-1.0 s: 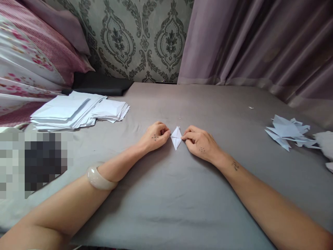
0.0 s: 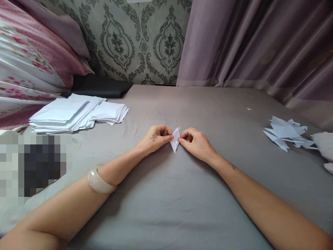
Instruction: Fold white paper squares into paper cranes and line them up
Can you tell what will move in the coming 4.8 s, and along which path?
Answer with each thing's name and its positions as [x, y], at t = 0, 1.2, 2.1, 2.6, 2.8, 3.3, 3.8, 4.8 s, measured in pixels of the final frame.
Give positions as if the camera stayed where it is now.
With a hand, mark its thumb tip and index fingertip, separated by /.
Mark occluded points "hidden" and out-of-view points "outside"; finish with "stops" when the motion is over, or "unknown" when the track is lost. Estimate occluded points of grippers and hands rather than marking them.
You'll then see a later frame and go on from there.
white paper crane: [175, 140] [176, 127] [175, 135] stops
right hand: [179, 139]/[181, 140] [179, 130]/[180, 128] [180, 141]/[178, 144] [179, 137]/[181, 142] [179, 137]/[182, 143] [180, 137]/[184, 143] [180, 139]/[183, 143] [181, 141]/[175, 143]

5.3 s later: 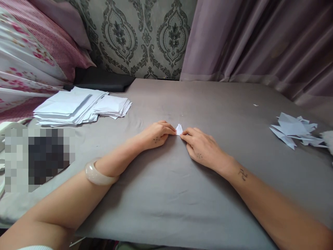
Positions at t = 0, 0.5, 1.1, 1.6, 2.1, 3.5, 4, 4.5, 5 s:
white paper crane: [179, 130] [179, 129] [179, 130] [179, 137] [179, 138] [178, 133] stops
left hand: [166, 134]/[178, 136] [165, 134]/[179, 137] [173, 136]/[177, 133] [175, 139]/[172, 137] [174, 138]/[176, 136] [174, 133]/[175, 134] [172, 131]/[176, 124] [184, 134]/[180, 133] [182, 131]/[179, 133]
right hand: [189, 140]/[180, 141] [189, 139]/[178, 138] [190, 134]/[181, 133] [183, 138]/[184, 133] [182, 138]/[183, 136] [189, 136]/[183, 131] [196, 128]/[192, 123] [196, 129]/[192, 126] [189, 133]/[184, 130]

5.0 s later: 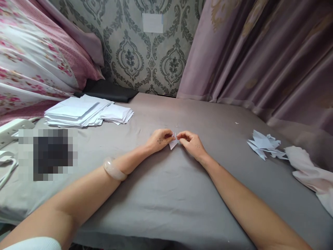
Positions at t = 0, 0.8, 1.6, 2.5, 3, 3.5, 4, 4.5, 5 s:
white paper crane: [173, 142] [173, 142] [175, 140] [175, 140] [176, 140] [172, 136] stops
left hand: [175, 138]/[173, 140] [175, 138]/[175, 140] [175, 138]/[176, 140] [176, 139]/[176, 141] [176, 138]/[176, 141] [173, 133]/[172, 135] [167, 137]/[166, 138] [173, 139]/[169, 138] [171, 137]/[168, 129]
right hand: [181, 140]/[177, 138] [176, 135]/[176, 139] [176, 137]/[180, 139] [177, 138]/[181, 140] [178, 138]/[183, 140] [179, 135]/[183, 137] [179, 136]/[181, 138] [180, 134]/[181, 136] [178, 138]/[175, 133]

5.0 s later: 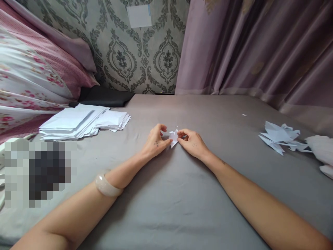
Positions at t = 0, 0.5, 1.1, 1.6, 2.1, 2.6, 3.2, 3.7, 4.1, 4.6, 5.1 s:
left hand: [171, 140]/[167, 131] [174, 139]/[174, 138] [173, 139]/[174, 139] [173, 139]/[174, 141] [171, 139]/[175, 139] [173, 139]/[175, 140] [169, 134]/[171, 135] [165, 136]/[163, 137] [170, 141]/[167, 140] [172, 136]/[170, 137] [171, 136]/[169, 140]
right hand: [179, 139]/[176, 134] [179, 140]/[177, 138] [179, 141]/[176, 139] [172, 133]/[175, 141] [173, 138]/[176, 141] [174, 139]/[178, 142] [179, 137]/[179, 139] [179, 138]/[179, 141] [181, 139]/[178, 139] [176, 134]/[172, 133] [177, 132]/[173, 134]

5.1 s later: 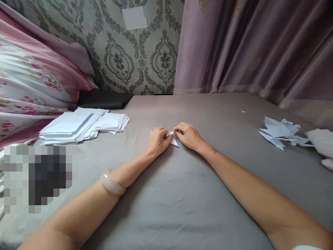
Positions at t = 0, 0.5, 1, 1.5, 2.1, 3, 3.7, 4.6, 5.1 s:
white paper crane: [173, 138] [168, 133] stops
left hand: [171, 135]/[169, 140] [167, 132]/[163, 137] [159, 135]/[164, 134] [165, 137]/[165, 137] [170, 133]/[171, 132] [170, 134]/[172, 134] [171, 132]/[172, 132] [171, 131]/[173, 132] [171, 129]/[172, 131]

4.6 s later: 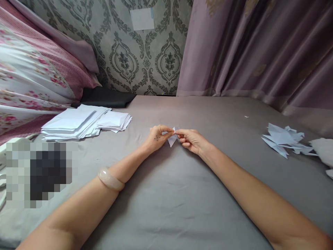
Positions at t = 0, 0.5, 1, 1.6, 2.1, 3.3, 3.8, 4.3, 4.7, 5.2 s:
white paper crane: [173, 137] [171, 136] [173, 135] [175, 135] [174, 134] [171, 134] [216, 110] [219, 107] [225, 109] [225, 109]
left hand: [174, 133]/[175, 134] [174, 131]/[174, 133] [172, 132]/[171, 126] [170, 136]/[173, 138] [169, 137]/[173, 139] [164, 134]/[170, 133] [164, 131]/[167, 131] [165, 131]/[167, 131] [161, 131]/[163, 132] [132, 128]/[133, 125]
right hand: [176, 133]/[178, 133] [178, 134]/[181, 135] [179, 137]/[179, 140] [178, 141]/[176, 145] [178, 140]/[174, 141] [173, 136]/[173, 137] [219, 110]/[220, 112] [220, 110]/[222, 111] [208, 130]/[207, 127] [204, 139]/[201, 138]

